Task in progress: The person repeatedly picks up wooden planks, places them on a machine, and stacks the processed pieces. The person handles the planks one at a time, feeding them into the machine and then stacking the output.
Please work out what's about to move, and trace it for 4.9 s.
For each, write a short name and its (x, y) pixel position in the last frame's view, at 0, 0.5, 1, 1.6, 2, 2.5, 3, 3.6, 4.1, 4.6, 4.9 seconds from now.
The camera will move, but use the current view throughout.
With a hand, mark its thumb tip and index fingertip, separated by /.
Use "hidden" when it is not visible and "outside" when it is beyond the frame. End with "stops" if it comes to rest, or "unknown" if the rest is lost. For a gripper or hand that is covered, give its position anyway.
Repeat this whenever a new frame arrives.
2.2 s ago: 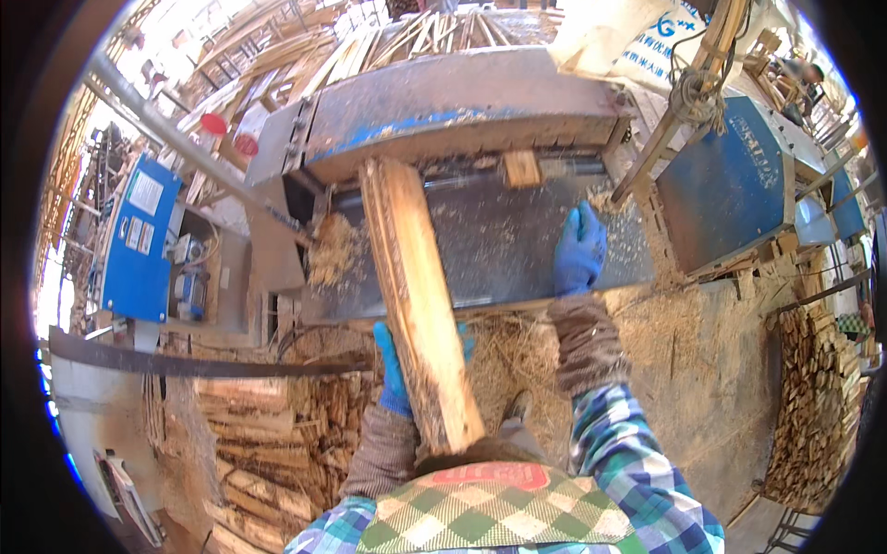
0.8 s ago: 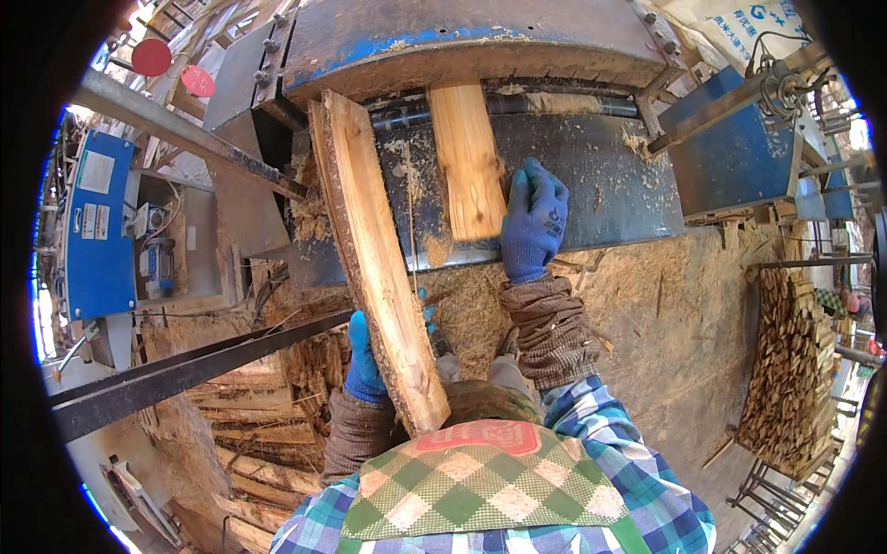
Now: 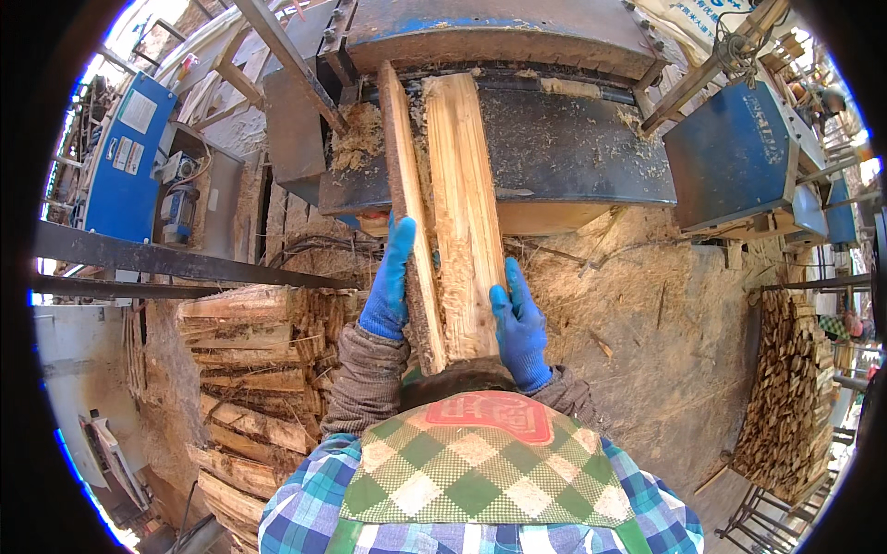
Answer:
bark-edged wooden plank: (405, 222) (379, 208) (374, 209) (437, 223) (405, 208) (405, 204) (465, 210) (576, 181) (571, 118) hidden hidden
pale wooden plank: (464, 217) (455, 170) (452, 94) hidden hidden hidden hidden hidden hidden hidden hidden
pale wooden plank: (417, 222) (391, 206) (389, 206) (483, 216) (490, 188) (484, 113) hidden hidden hidden hidden hidden
left hand: (404, 224)/(423, 214) (361, 223)/(403, 223) (356, 222)/(405, 216) (442, 225)/(425, 207) (407, 227)/(379, 202) (412, 231)/(385, 206) (464, 227)/(446, 200) (588, 309)/(565, 248) (584, 167)/(560, 132) (421, 420)/(406, 414) (352, 537)/(346, 531)
right hand: (496, 290)/(515, 257) (491, 226)/(504, 201) (500, 126)/(513, 115) (508, 291)/(522, 261) (520, 254)/(532, 227) (538, 126)/(548, 119) (509, 281)/(523, 252) (603, 244)/(608, 229) (613, 139)/(618, 131) (526, 175)/(523, 153) (346, 490)/(322, 469)

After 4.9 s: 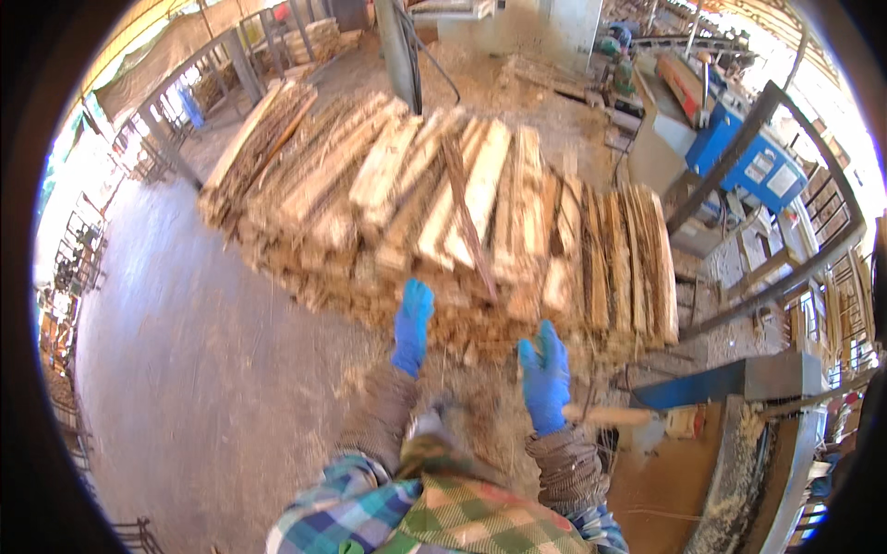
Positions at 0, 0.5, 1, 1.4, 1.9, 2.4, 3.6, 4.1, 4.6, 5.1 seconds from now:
bundle of wooden planks: (471, 191) (504, 180) (501, 205) (534, 333) (703, 457) (685, 471) (691, 474) (694, 473) (697, 464) (690, 470)
tapered wooden plank: hidden hidden hidden hidden hidden (744, 516) (797, 512) stops
pale wooden plank: hidden hidden hidden hidden hidden hidden outside (687, 547) (722, 538) hidden
left hand: (425, 295)/(417, 280) (474, 280)/(466, 244) (428, 268)/(439, 259) (517, 348)/(533, 355) (704, 461)/(701, 502) (701, 461)/(686, 493) (717, 479)/(694, 490) (721, 482)/(700, 488) (720, 482)/(695, 488) (718, 472)/(697, 487)
right hand: (528, 348)/(552, 326) (475, 217)/(512, 226) (483, 245)/(515, 232) (498, 463)/(537, 437) (611, 530)/(612, 513) (675, 534)/(674, 529) outside outside outside (670, 522)/(677, 527)

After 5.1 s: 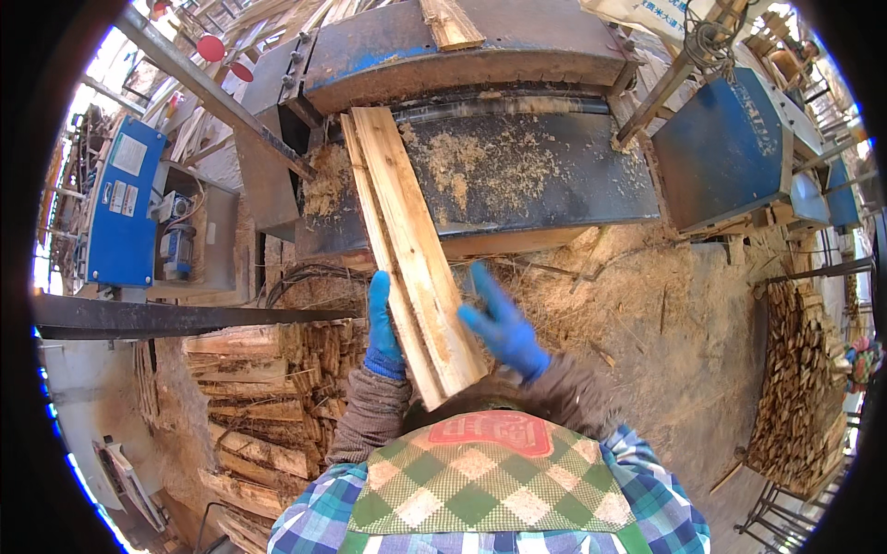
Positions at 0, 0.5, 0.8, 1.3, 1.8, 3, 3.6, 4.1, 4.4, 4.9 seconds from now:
knotty pale wooden plank: (420, 247) (490, 227) (488, 189) (476, 107) hidden hidden hidden hidden hidden hidden
knotty pale wooden plank: hidden (386, 250) (388, 243) (390, 242) (495, 238) hidden hidden hidden hidden hidden
thick bundle of rough planks: hidden hidden hidden hidden hidden (259, 512) (256, 520) (283, 459) (364, 351) (390, 301)
left hand: (381, 272)/(422, 259) (385, 268)/(358, 245) (387, 276)/(359, 251) (392, 270)/(364, 244) (495, 325)/(466, 278) (364, 430)/(361, 422) (305, 524)/(308, 498) (326, 468)/(332, 429) (372, 374)/(419, 326) unknown
right hand: (475, 297)/(489, 259) (525, 305)/(537, 278) (523, 234)/(540, 209) (522, 154)/(543, 144) (522, 315)/(533, 287) (413, 248)/(412, 224) (273, 503)/(273, 475) (421, 475)/(406, 422) (456, 410)/(447, 384) (537, 334)/(531, 331)

